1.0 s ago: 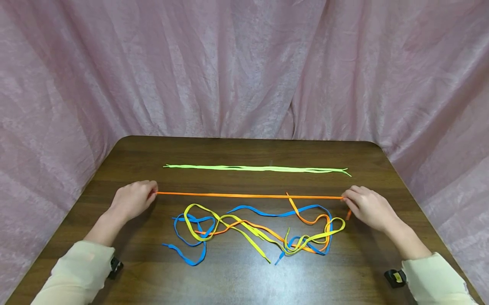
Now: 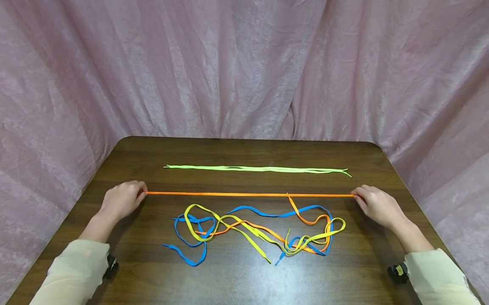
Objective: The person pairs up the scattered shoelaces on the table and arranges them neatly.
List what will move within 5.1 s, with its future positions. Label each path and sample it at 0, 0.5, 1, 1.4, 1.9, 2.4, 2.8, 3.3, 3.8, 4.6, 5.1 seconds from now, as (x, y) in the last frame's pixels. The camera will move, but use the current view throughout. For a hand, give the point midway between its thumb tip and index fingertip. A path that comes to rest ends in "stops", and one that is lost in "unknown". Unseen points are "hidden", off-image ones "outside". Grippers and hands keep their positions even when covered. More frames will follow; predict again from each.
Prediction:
orange shoelace: (251, 194) (251, 192) (254, 185) (254, 183) stops
left hand: (143, 193) (147, 189) (154, 182) (157, 179) (159, 177) (160, 175) (161, 176) (159, 176) (168, 175) (198, 188) (214, 206)
right hand: (350, 196) (349, 192) (349, 187) (346, 184) (345, 182) (345, 183) (345, 184) (344, 185) (340, 186) (317, 193) (300, 202)

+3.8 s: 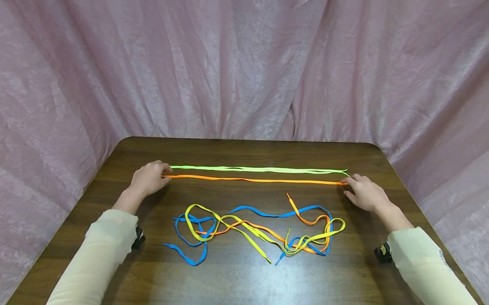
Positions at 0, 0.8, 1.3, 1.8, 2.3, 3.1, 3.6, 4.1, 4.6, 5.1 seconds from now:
orange shoelace: (282, 240) (282, 240) (282, 240) (282, 240) (282, 240) (264, 228) (256, 223) (255, 223) (259, 218) (264, 211)
left hand: (169, 175) (198, 188) (215, 206) (225, 228) (222, 230) (222, 228) (223, 220) (215, 211) (203, 208) (185, 202)
right hand: (340, 187) (317, 193) (300, 202) (285, 212) (273, 221) (258, 227) (253, 224) (258, 225) (263, 219) (277, 215)

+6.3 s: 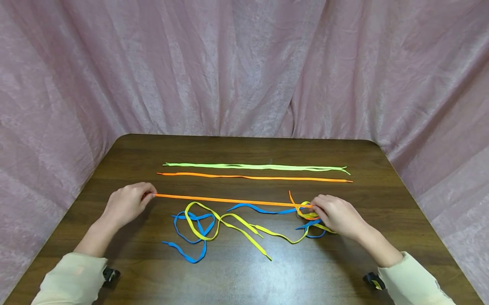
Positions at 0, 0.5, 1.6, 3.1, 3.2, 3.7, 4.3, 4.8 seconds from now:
orange shoelace: (258, 202) (250, 201) (245, 197) (251, 186) (251, 185) (251, 181) stops
left hand: (154, 195) (142, 194) (136, 194) (150, 183) (151, 182) (153, 177) (155, 175) (157, 175)
right hand: (309, 210) (320, 207) (347, 201) (346, 187) (347, 186) (344, 181) stops

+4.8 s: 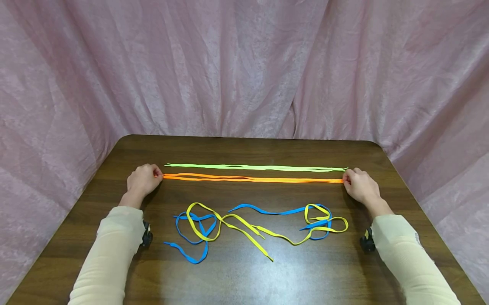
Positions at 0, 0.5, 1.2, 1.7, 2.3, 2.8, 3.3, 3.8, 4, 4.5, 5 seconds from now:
blue shoelace: (299, 209) (299, 209) (299, 209) (299, 209) (299, 209) (299, 209) (292, 211) (286, 212) (277, 215) (262, 216) (251, 215)
left hand: (159, 176) (160, 176) (180, 175) (206, 184) (228, 195) (239, 204) (239, 205) (239, 205) (242, 204) (241, 207) (241, 211)
right hand: (342, 181) (342, 182) (333, 184) (320, 189) (306, 193) (290, 202) (283, 209) (277, 210) (273, 210) (257, 216) (254, 220)

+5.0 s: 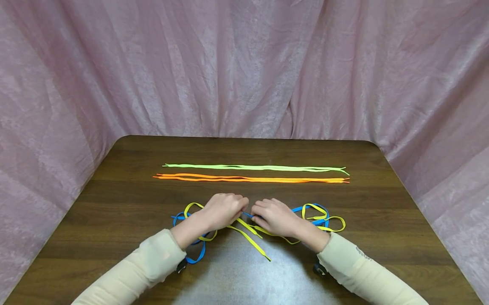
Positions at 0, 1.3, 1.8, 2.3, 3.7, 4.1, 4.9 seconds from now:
blue shoelace: (248, 215) (245, 203) (244, 200) (244, 199) (245, 201) (246, 200) (251, 193)
left hand: (238, 210) (199, 200) (185, 199) (168, 195) (141, 197) (140, 197) (153, 188)
right hand: (251, 219) (286, 207) (299, 204) (313, 205) (343, 207) (345, 203) (344, 192)

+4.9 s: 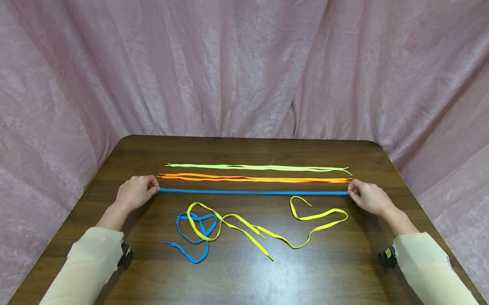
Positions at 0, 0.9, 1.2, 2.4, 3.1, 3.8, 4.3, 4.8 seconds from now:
left hand: (156, 188) (161, 186) (161, 185) (161, 192) (167, 212) (174, 242) (175, 242) (163, 235)
right hand: (347, 192) (346, 191) (346, 190) (341, 189) (308, 189) (268, 201) (238, 213) (222, 223)

